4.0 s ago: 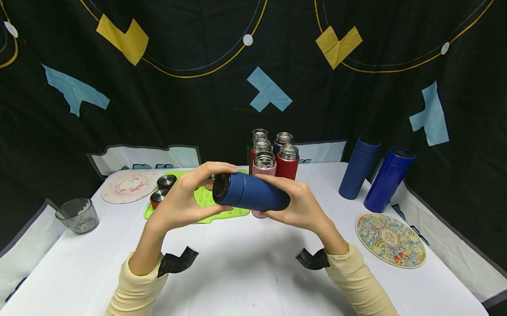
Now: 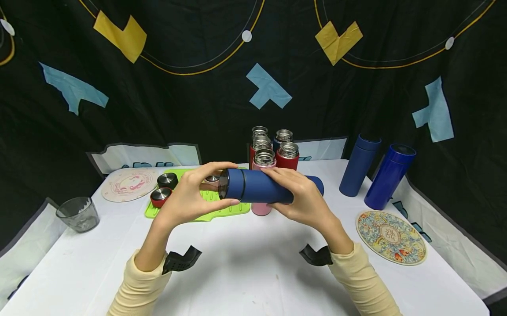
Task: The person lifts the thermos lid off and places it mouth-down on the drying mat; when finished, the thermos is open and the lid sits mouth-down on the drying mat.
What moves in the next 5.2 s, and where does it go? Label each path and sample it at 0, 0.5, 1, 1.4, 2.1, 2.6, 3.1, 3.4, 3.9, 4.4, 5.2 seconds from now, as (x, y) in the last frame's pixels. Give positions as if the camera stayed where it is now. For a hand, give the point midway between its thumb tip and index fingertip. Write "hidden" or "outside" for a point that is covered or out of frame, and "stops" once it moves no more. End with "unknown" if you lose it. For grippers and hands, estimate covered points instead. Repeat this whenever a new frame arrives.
navy blue thermos body: (280, 187) (279, 190) (280, 185) (282, 186) (281, 184) (281, 187) (281, 184) (282, 181) (282, 184) (281, 182) (284, 170)
navy blue thermos lid: (231, 183) (233, 188) (232, 182) (234, 185) (233, 180) (233, 187) (232, 179) (232, 177) (234, 182) (231, 178) (221, 171)
left hand: (230, 185) (231, 190) (230, 183) (231, 187) (230, 181) (231, 188) (230, 180) (229, 177) (232, 185) (228, 179) (216, 172)
right hand: (260, 188) (260, 190) (260, 187) (262, 187) (262, 186) (262, 188) (262, 185) (263, 185) (263, 186) (264, 184) (278, 172)

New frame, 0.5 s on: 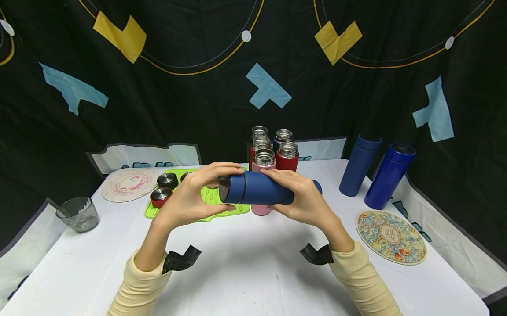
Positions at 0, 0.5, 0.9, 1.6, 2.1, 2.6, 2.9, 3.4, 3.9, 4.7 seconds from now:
navy blue thermos body: (279, 190) (280, 185) (281, 186) (281, 183) (281, 187) (281, 184) (282, 181) (282, 184) (281, 182) (283, 170)
navy blue thermos lid: (232, 188) (231, 182) (234, 185) (233, 180) (232, 187) (232, 179) (232, 177) (233, 182) (231, 178) (221, 171)
left hand: (230, 190) (229, 183) (230, 187) (229, 181) (231, 188) (229, 180) (229, 177) (231, 185) (227, 179) (216, 172)
right hand: (260, 190) (260, 187) (261, 187) (262, 186) (261, 188) (262, 185) (262, 184) (263, 186) (263, 184) (278, 172)

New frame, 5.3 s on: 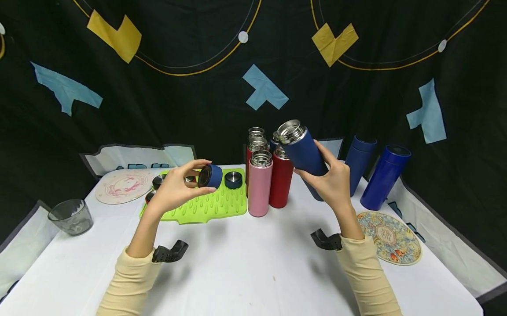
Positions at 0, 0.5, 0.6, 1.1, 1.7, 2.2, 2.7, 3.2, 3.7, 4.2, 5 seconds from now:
navy blue thermos body: (304, 156) (313, 157) (314, 157) (315, 161) (314, 162) (306, 163) (304, 163) stops
navy blue thermos lid: (210, 177) (198, 188) (196, 190) (187, 195) (186, 196) stops
left hand: (206, 176) (196, 187) (194, 188) (187, 193) (185, 193) (183, 194) (183, 194) (182, 193) (178, 197) (178, 212) (180, 223)
right hand: (298, 156) (306, 154) (307, 154) (310, 154) (311, 155) (303, 156) (299, 156) (297, 157) (298, 160) (304, 169) (347, 163)

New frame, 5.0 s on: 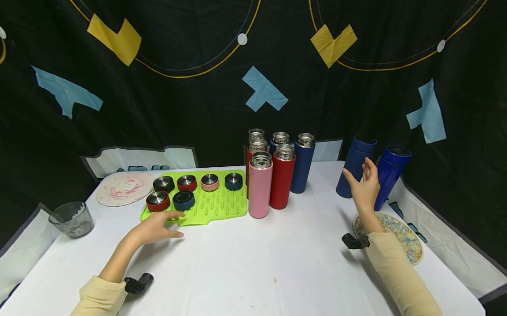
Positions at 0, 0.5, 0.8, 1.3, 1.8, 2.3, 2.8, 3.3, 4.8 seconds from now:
navy blue thermos body: (353, 171) (353, 171) (354, 172) (353, 173) (348, 175) (334, 185) (313, 203) (283, 211) (264, 193)
navy blue thermos lid: (364, 142) (364, 142) (365, 143) (364, 143) (358, 144) (345, 151) (319, 166) (275, 179) (228, 187)
left hand: (181, 225) (181, 225) (181, 225) (181, 225) (184, 222) (195, 212) (209, 193) (232, 186) (227, 190)
right hand: (347, 163) (354, 161) (352, 160) (351, 161) (346, 162) (333, 172) (309, 188) (276, 198) (243, 195)

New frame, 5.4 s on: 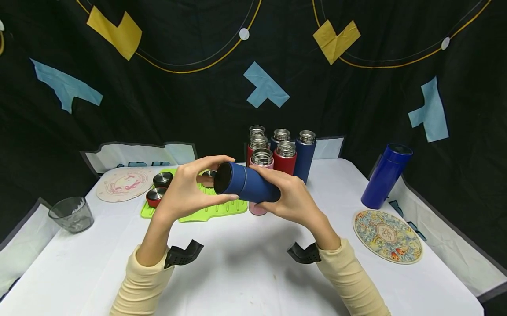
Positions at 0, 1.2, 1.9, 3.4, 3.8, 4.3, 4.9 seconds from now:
navy blue thermos body: (265, 188) (273, 188) stops
navy blue thermos lid: (230, 178) (232, 182) stops
left hand: (228, 180) (233, 182) (233, 189) (233, 187) (232, 185) (234, 189) (234, 185)

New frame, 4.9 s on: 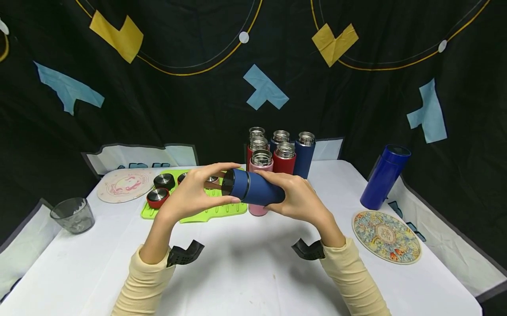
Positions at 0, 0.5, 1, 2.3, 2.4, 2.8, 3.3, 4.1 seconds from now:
navy blue thermos body: (275, 190) (275, 188) (275, 189) (269, 184) (269, 183) (272, 182) (291, 180) (315, 175)
navy blue thermos lid: (234, 183) (235, 184) (235, 186) (224, 172) (222, 171) (216, 176) (211, 182) (212, 188)
left hand: (233, 185) (232, 185) (232, 186) (221, 172) (219, 171) (214, 175) (209, 181) (211, 188)
right hand: (254, 191) (255, 189) (255, 190) (257, 185) (258, 184) (263, 182) (283, 176) (309, 167)

